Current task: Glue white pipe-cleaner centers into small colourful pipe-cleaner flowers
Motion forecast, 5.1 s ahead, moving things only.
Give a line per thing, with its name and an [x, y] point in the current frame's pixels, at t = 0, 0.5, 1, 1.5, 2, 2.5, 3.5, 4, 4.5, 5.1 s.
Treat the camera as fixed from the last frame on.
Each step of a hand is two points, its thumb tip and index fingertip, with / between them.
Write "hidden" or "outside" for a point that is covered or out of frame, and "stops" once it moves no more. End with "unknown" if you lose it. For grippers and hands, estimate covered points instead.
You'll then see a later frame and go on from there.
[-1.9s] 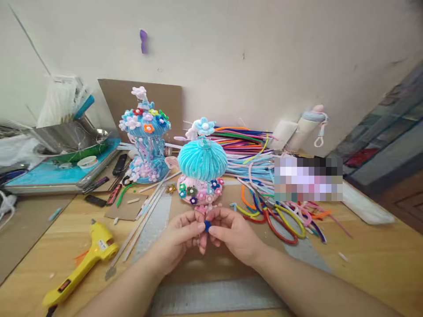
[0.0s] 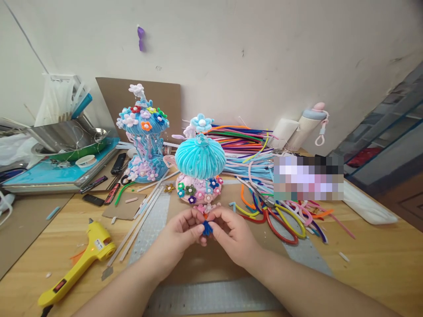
dark blue pipe-cleaner flower: [207, 229] [205, 229] [205, 230] [207, 230] [207, 235] [207, 236] [212, 284] [204, 227] [204, 221] [203, 229]
left hand: [209, 225]/[208, 224] [206, 220]/[205, 228] [206, 219]/[204, 230] [204, 225]/[207, 230] [205, 227]/[207, 231] [207, 228]/[205, 231] [218, 279]/[215, 279] [207, 222]/[203, 222] [206, 223]/[204, 219] [200, 231]/[205, 233]
right hand: [210, 223]/[207, 223] [207, 223]/[205, 225] [208, 224]/[205, 228] [210, 222]/[208, 226] [210, 226]/[209, 230] [209, 230]/[209, 234] [210, 281]/[215, 252] [211, 230]/[206, 232] [211, 224]/[205, 227] [209, 230]/[204, 236]

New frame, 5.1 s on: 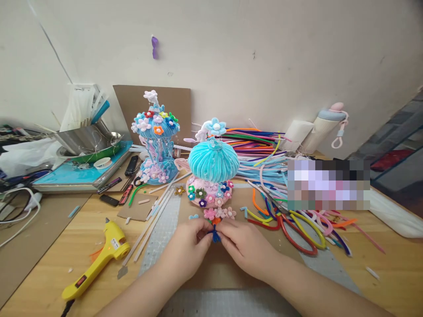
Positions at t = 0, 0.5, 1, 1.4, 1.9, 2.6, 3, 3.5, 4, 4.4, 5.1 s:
left hand: [213, 235]/[217, 238] [213, 238]/[217, 245] [217, 239]/[220, 250] [212, 236]/[217, 237] [214, 239]/[219, 242] [212, 233]/[217, 233] [212, 232]/[216, 234] [216, 230]/[218, 234] [217, 232]/[219, 232] [214, 236]/[219, 239] [209, 239]/[217, 240]
right hand: [221, 235]/[217, 240] [220, 234]/[218, 241] [219, 233]/[220, 245] [225, 234]/[221, 235] [222, 236]/[218, 240] [225, 234]/[219, 235] [226, 228]/[225, 233] [222, 231]/[218, 235] [222, 229]/[219, 236] [219, 231]/[222, 241] [221, 230]/[221, 237]

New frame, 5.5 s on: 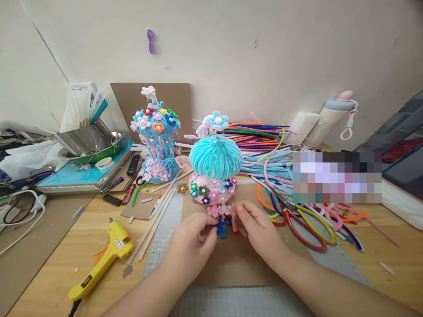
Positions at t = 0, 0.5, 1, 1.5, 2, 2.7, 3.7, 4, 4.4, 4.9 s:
dark blue pipe-cleaner flower: [221, 225] [221, 229] [219, 226] [223, 227] [223, 238] [223, 253] [221, 225] [221, 227] [220, 232] [219, 225]
left hand: [212, 230]/[218, 228] [215, 231]/[221, 231] [209, 229]/[215, 229] [221, 229]/[223, 225] [223, 235]/[222, 236] [230, 252]/[224, 252] [216, 229]/[220, 230] [216, 229]/[220, 235] [214, 234]/[214, 246] [212, 227]/[221, 230]
right hand: [235, 207]/[233, 216] [227, 228]/[226, 234] [230, 217]/[232, 228] [227, 227]/[224, 233] [224, 233]/[224, 244] [223, 248]/[226, 264] [226, 226]/[228, 237] [227, 229]/[225, 237] [228, 238]/[224, 246] [230, 219]/[224, 215]

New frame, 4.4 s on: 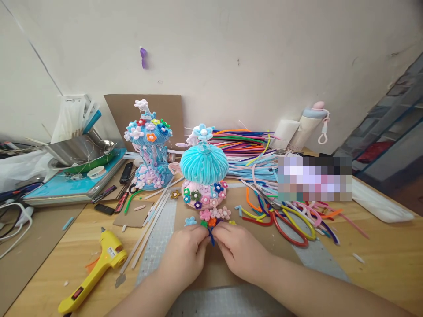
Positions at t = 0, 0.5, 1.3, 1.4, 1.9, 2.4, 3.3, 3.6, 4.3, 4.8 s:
left hand: [205, 237]/[206, 248] [203, 230]/[212, 232] [216, 230]/[212, 232] [217, 231]/[211, 233] [216, 229]/[214, 231] [212, 232]/[213, 232] [214, 226]/[210, 232] [214, 225]/[211, 235] [217, 233]/[213, 237] [214, 226]/[212, 237]
right hand: [219, 239]/[215, 248] [219, 222]/[214, 218] [218, 232]/[213, 236] [217, 234]/[212, 237] [217, 231]/[215, 237] [212, 232]/[217, 236] [217, 232]/[212, 236] [216, 231]/[212, 234] [216, 232]/[221, 242] [217, 231]/[214, 239]

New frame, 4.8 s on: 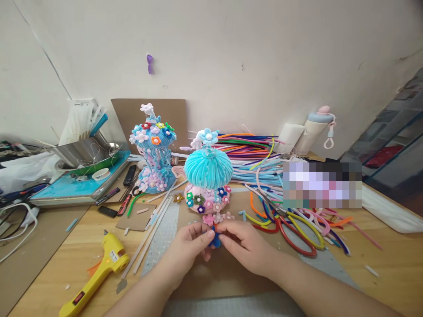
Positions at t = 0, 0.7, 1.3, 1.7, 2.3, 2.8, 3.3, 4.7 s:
left hand: [219, 232]/[217, 243] [223, 237]/[217, 242] [220, 233]/[218, 234] [219, 232]/[219, 239] [220, 242]/[217, 249] [216, 228]/[215, 236] [221, 237]/[216, 241] [222, 242]/[214, 240]

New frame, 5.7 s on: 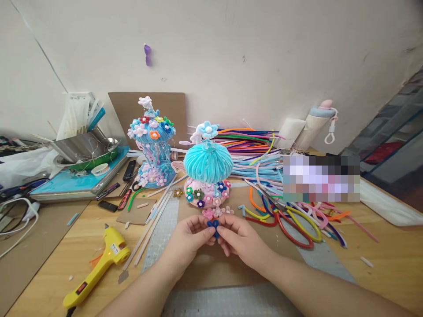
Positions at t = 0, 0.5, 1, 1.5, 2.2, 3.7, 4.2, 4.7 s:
left hand: [220, 228]/[215, 228] [207, 225]/[216, 222] [220, 229]/[216, 226] [219, 233]/[217, 234] [221, 231]/[217, 231] [219, 227]/[215, 233] [218, 228]/[212, 234] [218, 231]/[212, 234]
right hand: [215, 225]/[216, 234] [218, 222]/[221, 228] [218, 227]/[220, 238] [218, 230]/[221, 237] [222, 233]/[219, 235] [220, 231]/[216, 233] [219, 233]/[218, 238] [219, 228]/[217, 230]

